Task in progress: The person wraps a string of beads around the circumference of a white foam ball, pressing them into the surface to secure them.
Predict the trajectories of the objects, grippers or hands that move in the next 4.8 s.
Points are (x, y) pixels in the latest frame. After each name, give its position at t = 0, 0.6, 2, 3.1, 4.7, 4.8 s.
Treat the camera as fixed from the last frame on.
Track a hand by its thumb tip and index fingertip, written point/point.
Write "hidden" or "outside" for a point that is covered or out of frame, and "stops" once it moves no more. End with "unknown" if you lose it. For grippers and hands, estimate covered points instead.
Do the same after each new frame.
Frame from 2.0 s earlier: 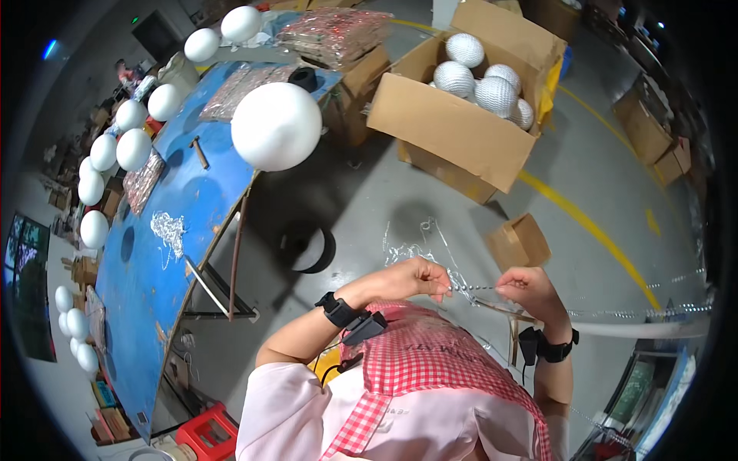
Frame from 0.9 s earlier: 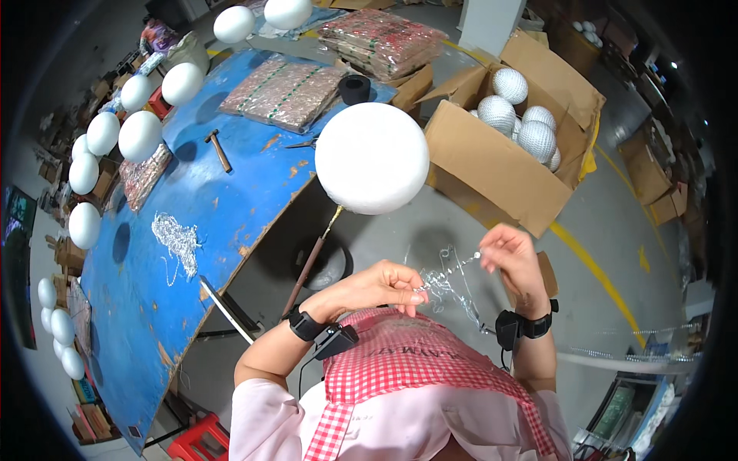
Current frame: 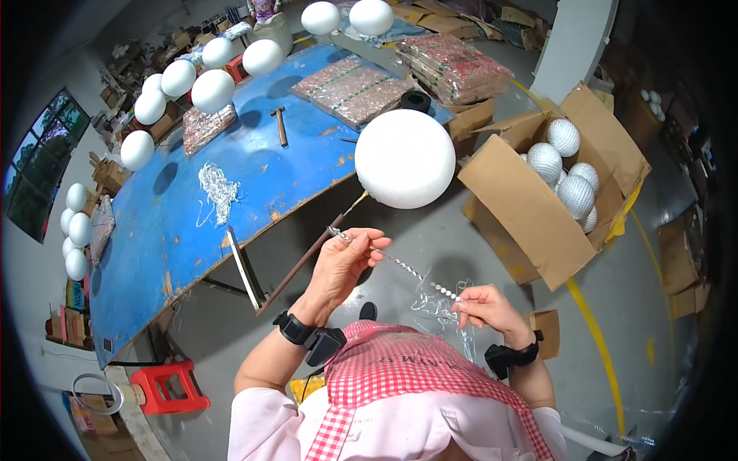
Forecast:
silver bead string: (415, 274) (406, 268) (361, 191) (367, 191) (386, 205) (387, 206)
left hand: (364, 236)/(379, 235) (408, 260)/(416, 259) (359, 188)/(360, 191) (365, 190)/(363, 196) (364, 181)/(363, 192) (364, 181)/(363, 192)
right hand: (457, 307)/(453, 314) (403, 270)/(398, 245) (360, 191)/(362, 190) (366, 190)/(370, 200) (400, 233)/(404, 240) (402, 233)/(406, 240)

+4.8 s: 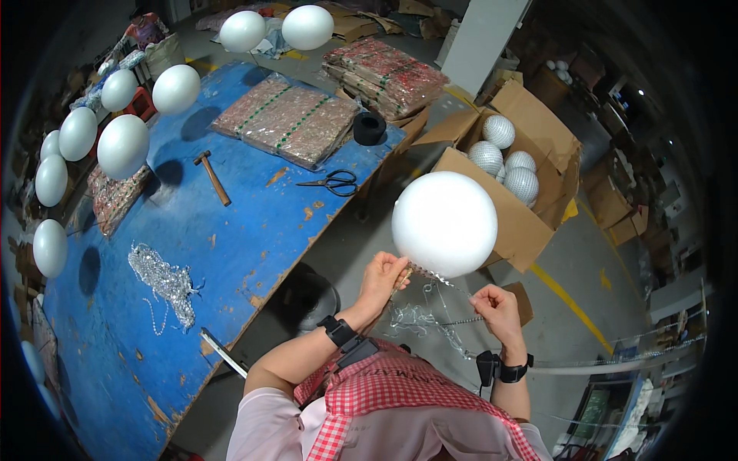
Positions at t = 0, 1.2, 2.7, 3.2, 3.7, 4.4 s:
right hand: (471, 305)/(474, 309) (458, 297)/(459, 307) (447, 302)/(448, 307) (447, 299)/(447, 304) (449, 311)/(443, 318) (448, 313)/(444, 317)

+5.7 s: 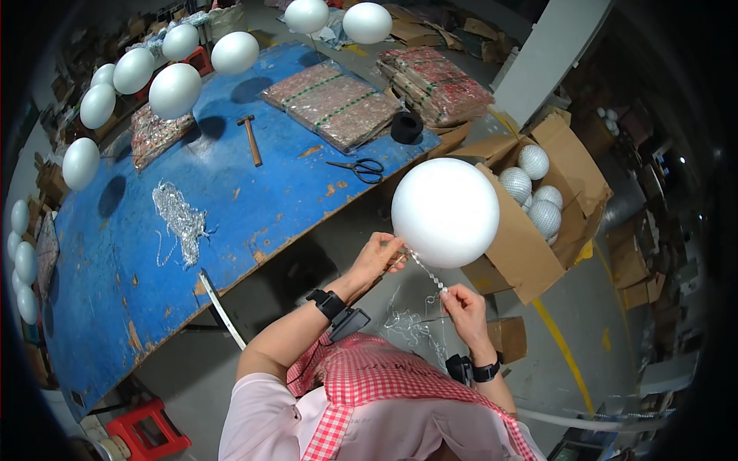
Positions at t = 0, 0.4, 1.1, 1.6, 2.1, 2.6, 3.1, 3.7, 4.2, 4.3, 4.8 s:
right hand: (442, 294)/(442, 299) (453, 277)/(454, 279) (445, 280)/(447, 281) (445, 282)/(443, 285) (452, 298)/(450, 299) (451, 299)/(447, 302) (453, 285)/(454, 285) (445, 287)/(445, 287) (452, 294)/(452, 296) (454, 292)/(454, 293) (458, 288)/(460, 289)

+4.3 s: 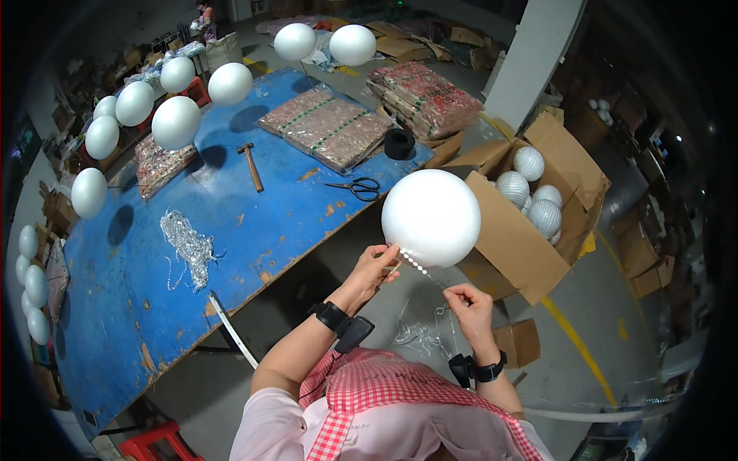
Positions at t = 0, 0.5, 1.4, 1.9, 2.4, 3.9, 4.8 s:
large white foam ball: (431, 219) (430, 218) (431, 218) (434, 221) (437, 224) (435, 236) (433, 238)
silver bead string: (423, 272) (426, 271) (422, 287) (427, 273) (429, 273) (419, 289) (425, 291)
left hand: (396, 246)/(392, 252) (398, 246)/(391, 251) (398, 249)/(388, 249) (392, 244)/(390, 250) (412, 259)/(391, 250) (389, 251)/(391, 262) (386, 256)/(382, 258)
right hand: (448, 294)/(449, 295) (452, 290)/(455, 291) (432, 306)/(429, 314) (449, 286)/(445, 293) (446, 287)/(449, 289) (439, 311)/(435, 313) (448, 312)/(449, 314)

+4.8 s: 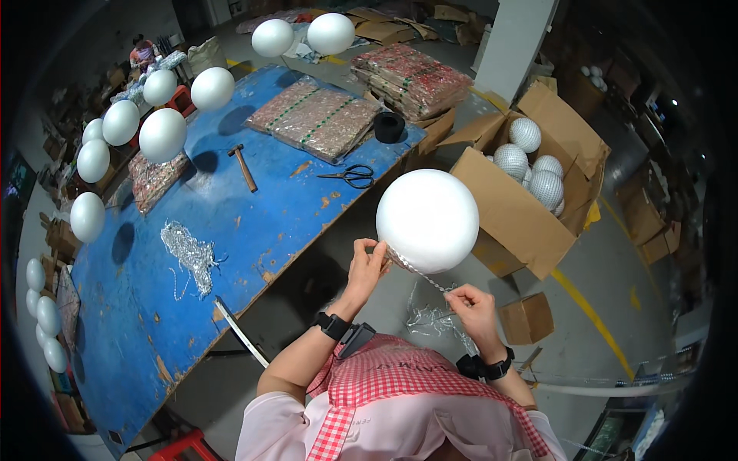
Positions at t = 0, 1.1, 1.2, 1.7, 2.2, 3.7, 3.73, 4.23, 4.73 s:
large white foam ball: (428, 221) (431, 222) (431, 223) (432, 227) (428, 221) (421, 217) (421, 217) (417, 215) (415, 213)
left hand: (382, 244)/(379, 247) (399, 247)/(381, 239) (396, 244)/(383, 240) (391, 242)/(389, 251) (384, 242)/(385, 245) (381, 244)/(377, 245) (380, 244)/(377, 245) (390, 246)/(386, 253) (393, 249)/(367, 236)
right hand: (449, 297)/(451, 298) (445, 295)/(442, 300) (440, 294)/(440, 300) (431, 298)/(431, 305) (436, 294)/(431, 300) (438, 275)/(439, 278) (438, 274)/(438, 277) (434, 281)/(432, 283) (448, 276)/(452, 276)

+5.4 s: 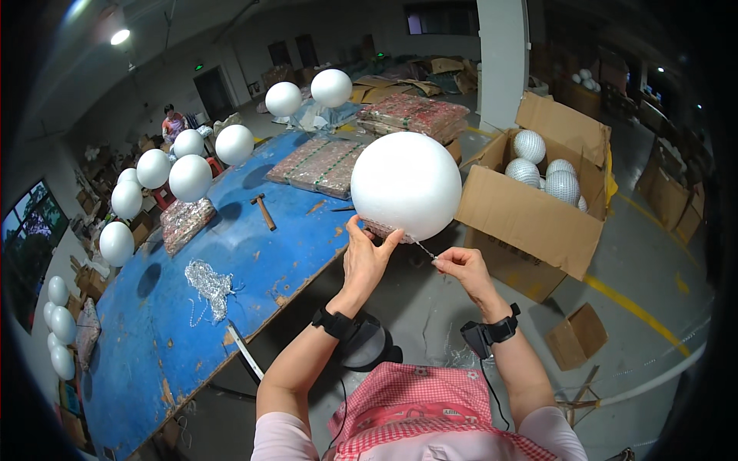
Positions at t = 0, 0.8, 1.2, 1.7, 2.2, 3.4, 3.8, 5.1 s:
large white foam ball: (406, 187) (406, 191) (405, 189) (407, 194) (408, 195) (415, 198) (417, 200) (421, 202)
left hand: (401, 234)/(356, 218) (378, 223)/(360, 221) (384, 224)/(359, 220) (373, 223)/(366, 225) (379, 220)/(369, 227) (379, 219)/(374, 233) (396, 227)/(378, 236) (395, 225)/(373, 228)

